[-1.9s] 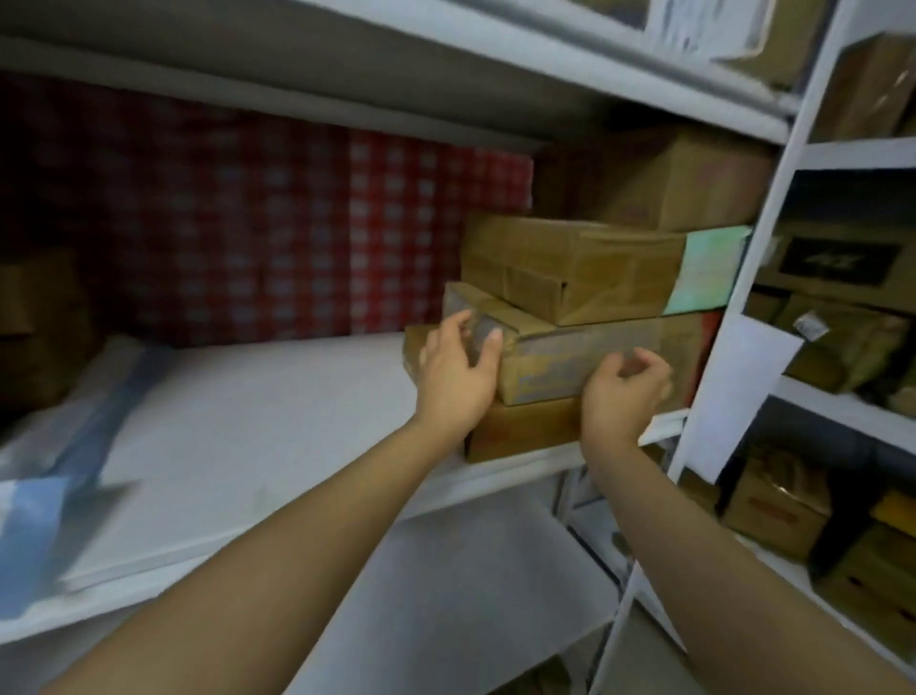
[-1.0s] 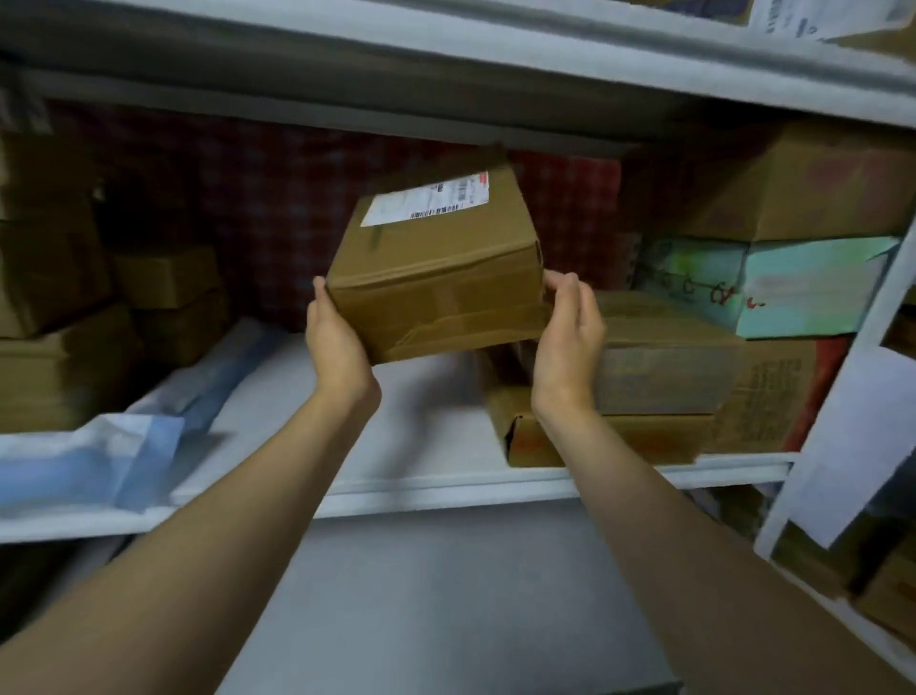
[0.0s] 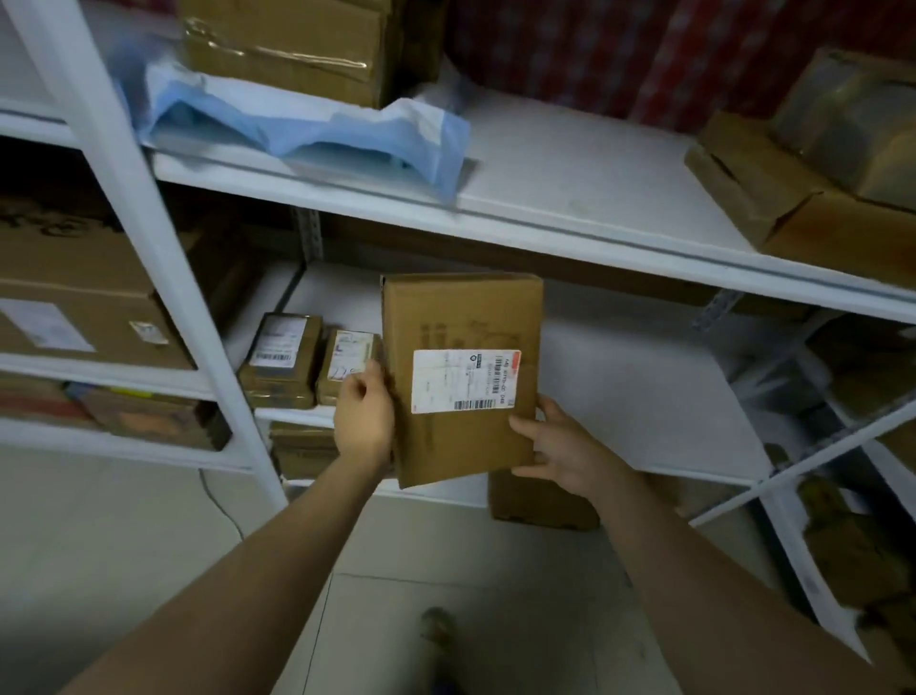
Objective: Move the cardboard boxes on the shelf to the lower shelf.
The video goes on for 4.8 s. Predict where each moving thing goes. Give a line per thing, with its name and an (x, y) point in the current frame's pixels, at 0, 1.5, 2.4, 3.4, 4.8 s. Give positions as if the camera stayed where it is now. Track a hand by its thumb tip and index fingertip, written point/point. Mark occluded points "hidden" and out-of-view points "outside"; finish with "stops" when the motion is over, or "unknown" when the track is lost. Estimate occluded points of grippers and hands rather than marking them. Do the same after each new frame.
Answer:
brown box with red-cornered shipping label: (461, 375) (309, 319) stops
small taped brown box with grey sides: (852, 126) (852, 126) outside (597, 333) (441, 360)
left hand: (365, 357)/(387, 378) (505, 270)/(496, 305) outside/(895, 86) (542, 374)/(514, 332) (430, 389)/(400, 372)
right hand: (501, 414)/(516, 391) (537, 273)/(515, 298) outside (714, 360)/(678, 367) (481, 406)/(504, 395)

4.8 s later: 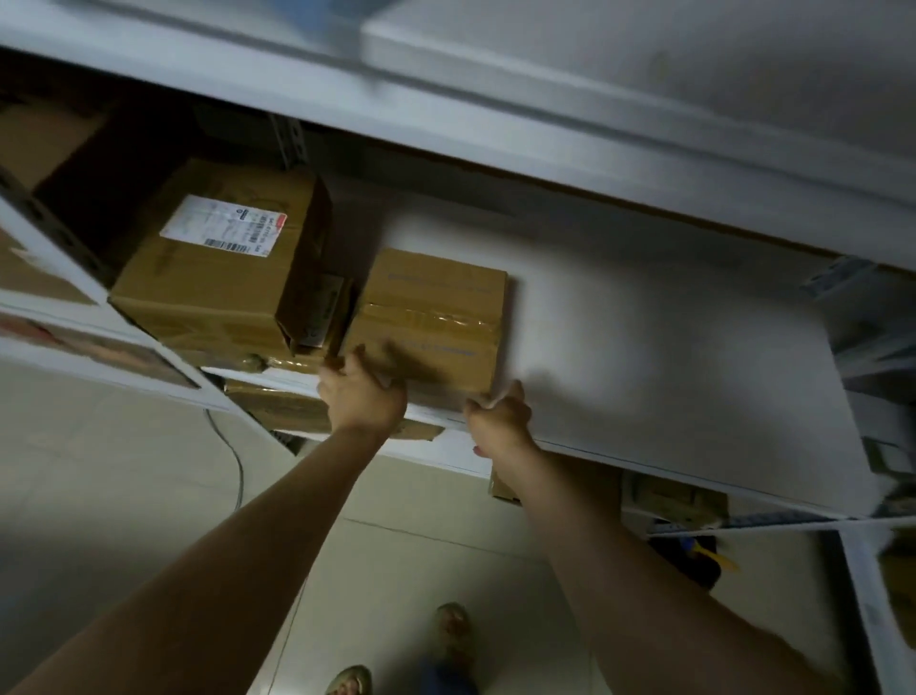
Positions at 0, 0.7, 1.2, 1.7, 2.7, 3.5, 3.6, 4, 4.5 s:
small taped brown box with grey sides: (426, 327) (468, 347) stops
flat brown box with torn white label: outside outside outside outside (609, 371) (577, 357) stops
left hand: (398, 375)/(361, 344) outside outside outside/(849, 229) (568, 429)/(540, 391) (557, 436)/(528, 417) (594, 426)/(583, 419) outside unknown
right hand: (471, 401)/(511, 383) outside outside outside (691, 474)/(697, 444) (645, 452)/(647, 442) (677, 467)/(666, 458) outside unknown

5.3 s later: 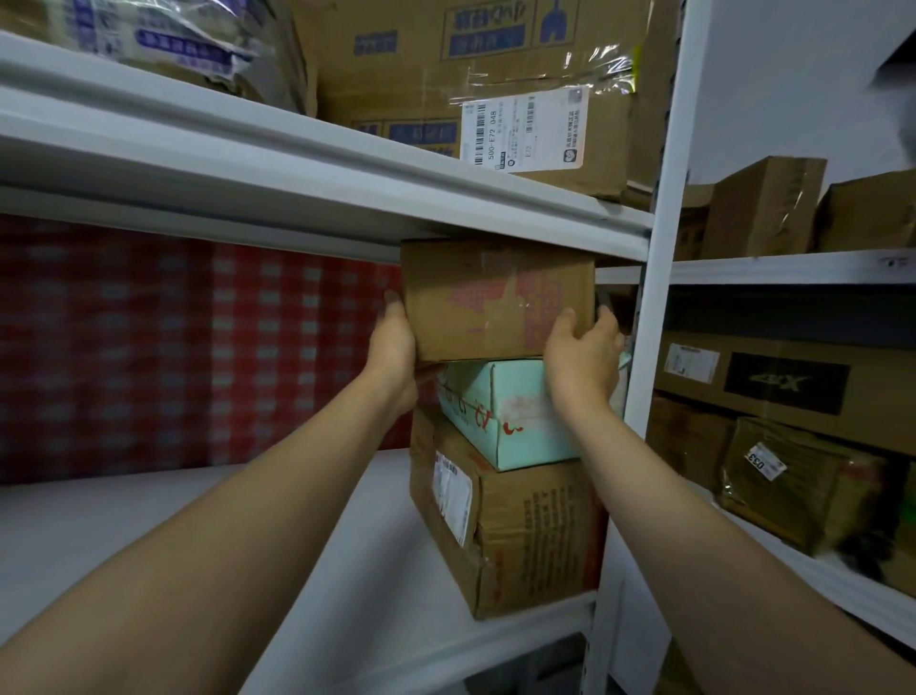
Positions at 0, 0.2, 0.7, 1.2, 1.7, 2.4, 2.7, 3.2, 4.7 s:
brown box with pink print and white label: (497, 301) (450, 296) (130, 428) outside outside outside outside outside hidden
left hand: (390, 290)/(424, 302) (330, 298)/(375, 307) outside outside outside outside outside outside (469, 430)/(436, 383)
right hand: (575, 309)/(605, 303) (524, 313)/(546, 303) (192, 455)/(256, 417) outside outside outside outside outside (572, 437)/(581, 425)

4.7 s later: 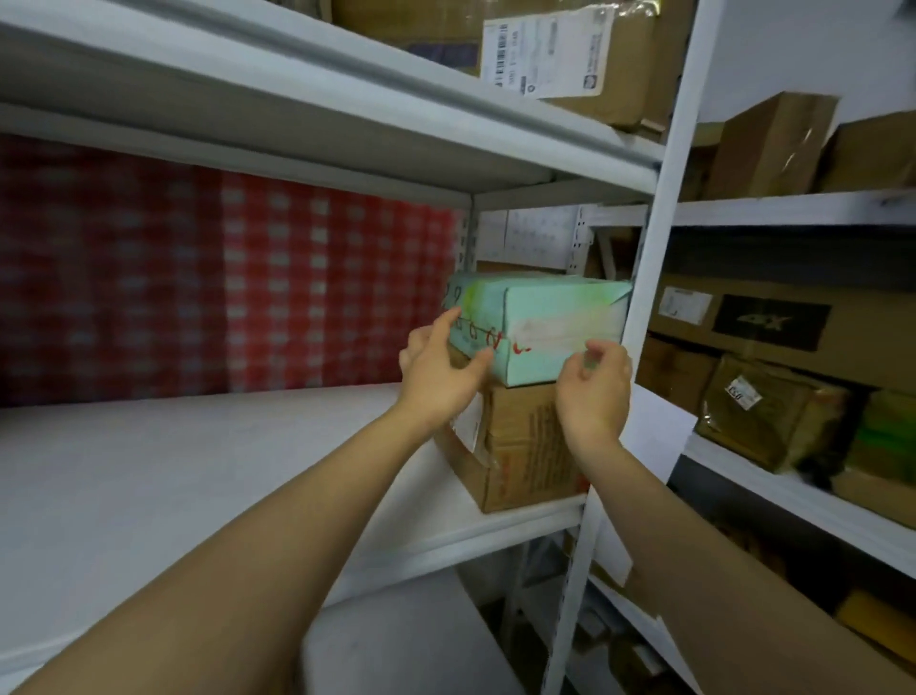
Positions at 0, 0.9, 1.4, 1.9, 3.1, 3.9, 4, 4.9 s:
mint green box: (532, 324) (472, 326) (333, 385) (201, 522) outside outside outside outside
left hand: (490, 342)/(458, 302) (425, 269)/(406, 289) (237, 358)/(224, 389) outside outside outside outside (466, 401)/(434, 373)
right hand: (580, 350)/(588, 342) (545, 304)/(544, 309) (406, 357)/(401, 369) (292, 558)/(288, 587) outside outside outside (534, 421)/(528, 415)

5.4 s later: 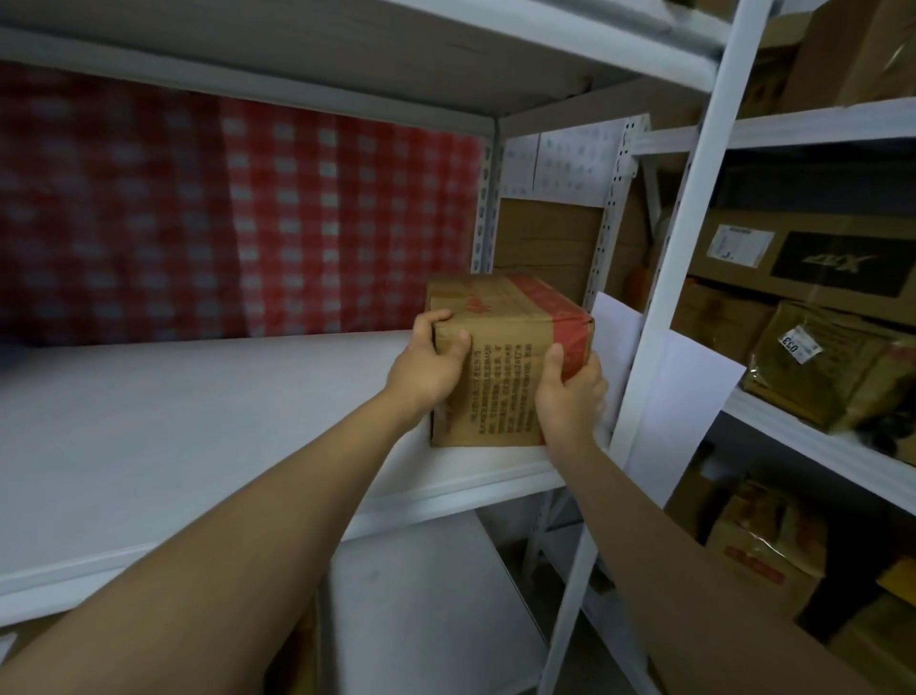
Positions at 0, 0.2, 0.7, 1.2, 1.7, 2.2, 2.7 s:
brown box with red stripe and lettering: (508, 358) (495, 364) (498, 369) (531, 488) (506, 627) (397, 621) (383, 628)
left hand: (466, 325)/(450, 310) (433, 339)/(419, 322) (357, 465)/(309, 516) outside/(307, 620) outside (388, 688)/(347, 637) (367, 679)/(335, 631)
right hand: (559, 342)/(590, 349) (550, 364)/(575, 364) (603, 526)/(543, 498) outside/(542, 685) outside (442, 637)/(441, 639) (424, 625)/(443, 635)

